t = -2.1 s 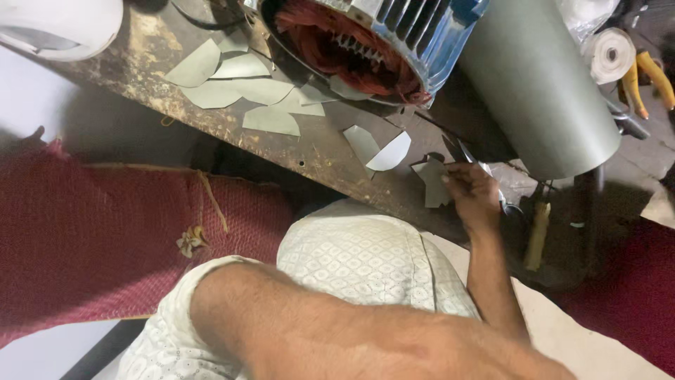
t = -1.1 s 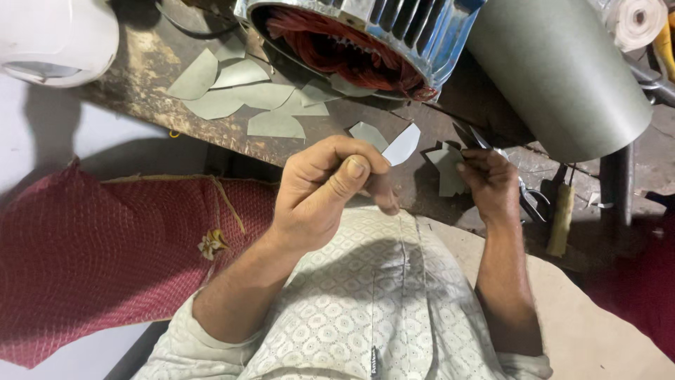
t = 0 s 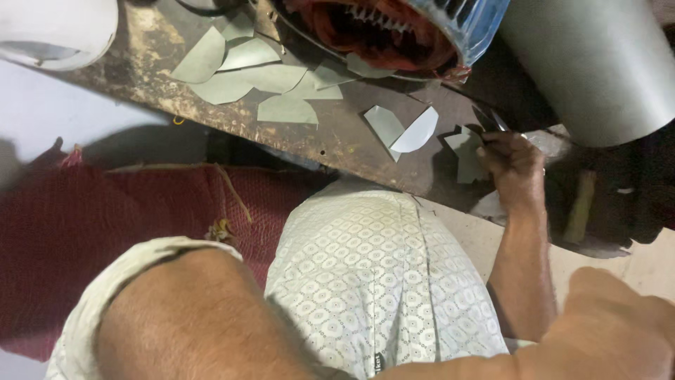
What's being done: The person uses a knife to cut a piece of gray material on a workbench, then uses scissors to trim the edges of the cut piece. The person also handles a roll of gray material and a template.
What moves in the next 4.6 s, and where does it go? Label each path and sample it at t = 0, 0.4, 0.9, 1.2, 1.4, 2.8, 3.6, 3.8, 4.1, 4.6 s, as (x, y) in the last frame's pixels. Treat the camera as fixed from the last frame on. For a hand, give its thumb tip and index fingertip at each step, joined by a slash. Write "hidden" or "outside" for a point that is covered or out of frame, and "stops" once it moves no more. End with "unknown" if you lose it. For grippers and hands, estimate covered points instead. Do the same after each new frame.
gray half-moon cut piece: (276, 78) (276, 78) (276, 78) (276, 78) (276, 78) hidden (266, 75) (281, 78) (304, 82) (312, 77)
right hand: (478, 151)/(482, 136) (474, 152)/(480, 136) (470, 149)/(478, 135) (470, 148)/(479, 130) (471, 149)/(479, 131) (477, 154)/(482, 139) (477, 150)/(483, 135) (479, 153)/(483, 139) (474, 153)/(477, 139) (470, 158)/(471, 145)

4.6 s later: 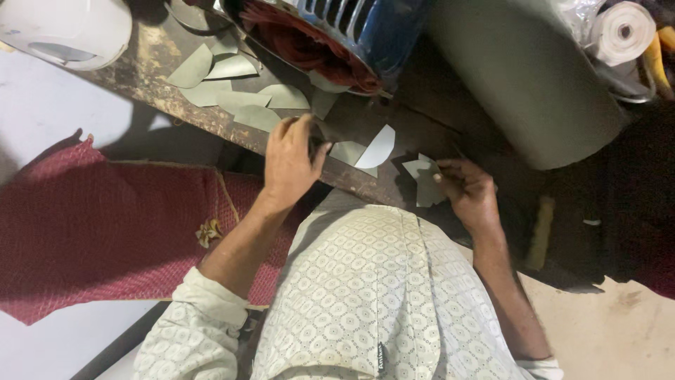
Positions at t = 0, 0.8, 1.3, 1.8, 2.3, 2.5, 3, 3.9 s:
bunch of gray cut pieces: (425, 179) (426, 182) (426, 182) (431, 179) (418, 175) (393, 173) (267, 116) (267, 116)
gray half-moon cut piece: (350, 154) (350, 154) (350, 154) (350, 154) (350, 154) (350, 154) (336, 144) (311, 127)
gray half-moon cut piece: (323, 101) (325, 100) (321, 129) (224, 84) (209, 84) stops
left hand: (328, 144)/(309, 111) (334, 103)/(300, 77) (315, 128)/(295, 105) (242, 94)/(221, 70) (291, 129)/(288, 102) (315, 154)/(313, 131) (342, 180)/(346, 153) (288, 125)/(288, 124)
right hand: (437, 177)/(438, 164) (436, 181)/(438, 166) (438, 182)/(440, 167) (440, 177)/(443, 162) (430, 175)/(437, 160) (403, 169)/(407, 157) (314, 130)/(317, 114) (439, 194)/(446, 192)

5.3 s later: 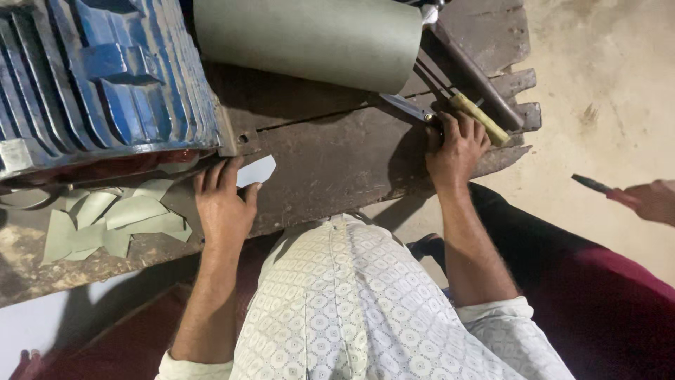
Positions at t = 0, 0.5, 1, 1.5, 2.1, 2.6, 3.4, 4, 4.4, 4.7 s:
roll of gray sheet material: (308, 40) (328, 51) (359, 148) (371, 164) (353, 155) (337, 185) (329, 208) (317, 212) (306, 199) (304, 198)
white half-moon template: (254, 172) (253, 172) (253, 177) (252, 183) (249, 174) (247, 175) (250, 199) stops
left hand: (257, 187)/(239, 159) (257, 180)/(240, 156) (249, 187)/(236, 174) (318, 180)/(312, 173) (250, 186)/(220, 166) (237, 191)/(219, 162) (328, 194)/(328, 180) (381, 174)/(395, 167) (373, 170)/(385, 168) (372, 170)/(383, 170)
right hand: (426, 126)/(440, 107) (384, 71)/(394, 47) (432, 179)/(426, 171) (461, 188)/(455, 176) (405, 120)/(406, 88) (418, 171)/(403, 149) (403, 191)/(398, 188) (385, 184)/(380, 168) (379, 183)/(377, 180) (393, 218)/(389, 210)

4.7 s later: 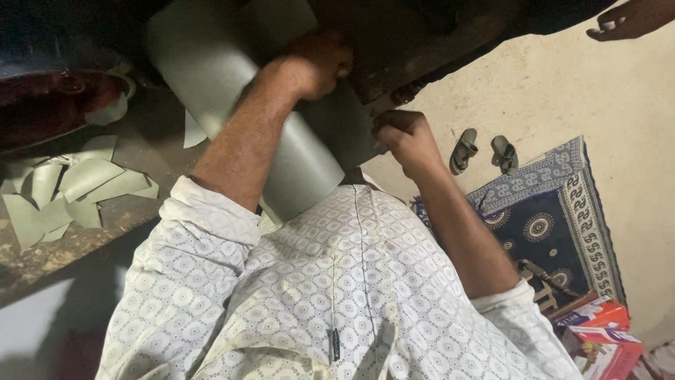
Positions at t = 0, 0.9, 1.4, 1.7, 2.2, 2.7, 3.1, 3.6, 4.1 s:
roll of gray sheet material: (248, 111) (292, 94) (333, 75) (332, 77) (334, 76) (348, 69) (328, 94) (329, 137) (378, 166)
white half-moon template: (193, 132) (193, 113) (192, 105) (194, 105) (196, 107) (246, 153) (237, 145) hidden hidden
left hand: (339, 74)/(352, 72) (223, 90)/(208, 74) (212, 108)/(155, 77) (213, 107)/(165, 79) (203, 105)/(175, 83) (261, 168)/(242, 144) (234, 147)/(229, 137) (369, 163)/(370, 149) (339, 193)/(340, 182)
right hand: (375, 126)/(368, 119) (390, 73)/(389, 68) (421, 65)/(423, 53) (418, 82)/(419, 80) (422, 100)/(418, 98) (422, 105)/(417, 101) (435, 102)/(434, 98) (489, 102)/(491, 102) (535, 154)/(528, 147)

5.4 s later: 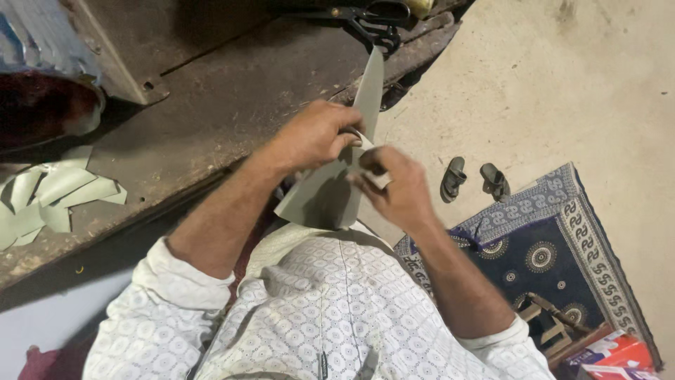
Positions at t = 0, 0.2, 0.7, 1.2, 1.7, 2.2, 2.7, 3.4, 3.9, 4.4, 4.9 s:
roll of gray sheet material: (329, 179) (311, 159) (222, 128) (256, 84) (247, 79) (248, 91) (245, 95) (221, 125) (250, 119) (250, 130) (246, 130)
white half-moon template: (361, 140) (338, 131) (266, 94) (205, 55) (233, 53) (254, 65) (265, 59) (298, 97) (300, 31) (312, 86) (302, 72)
left hand: (360, 140)/(362, 131) (327, 129)/(335, 118) (251, 91)/(268, 78) (195, 53)/(194, 42) (221, 36)/(218, 41) (245, 59)/(241, 65) (250, 58)/(251, 70) (248, 50)/(257, 74) (261, 79)/(275, 95) (287, 83)/(289, 89) (292, 87)/(293, 90)
right hand: (347, 176)/(364, 155) (367, 129)/(376, 67) (308, 86)/(300, 61) (318, 27)/(300, 6) (256, 28)/(247, 11) (260, 48)/(242, 22) (289, 55)/(279, 49) (317, 80)/(301, 77) (318, 34)/(313, 36) (326, 89)/(324, 78) (306, 73)/(310, 61)

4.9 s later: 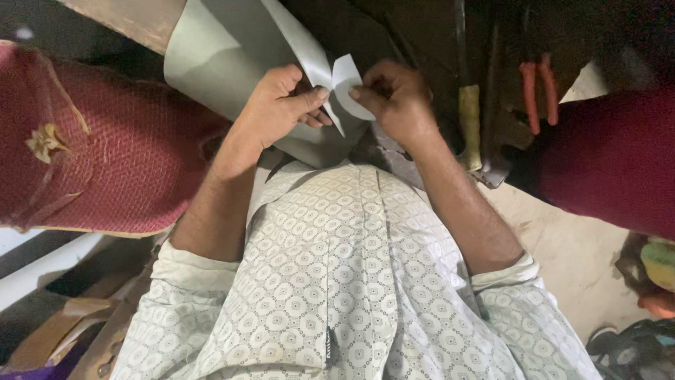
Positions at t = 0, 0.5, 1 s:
white half-moon template: (350, 88) (335, 85) (333, 97)
right hand: (352, 93)/(366, 88) (340, 108)/(339, 94) (342, 116)/(338, 77)

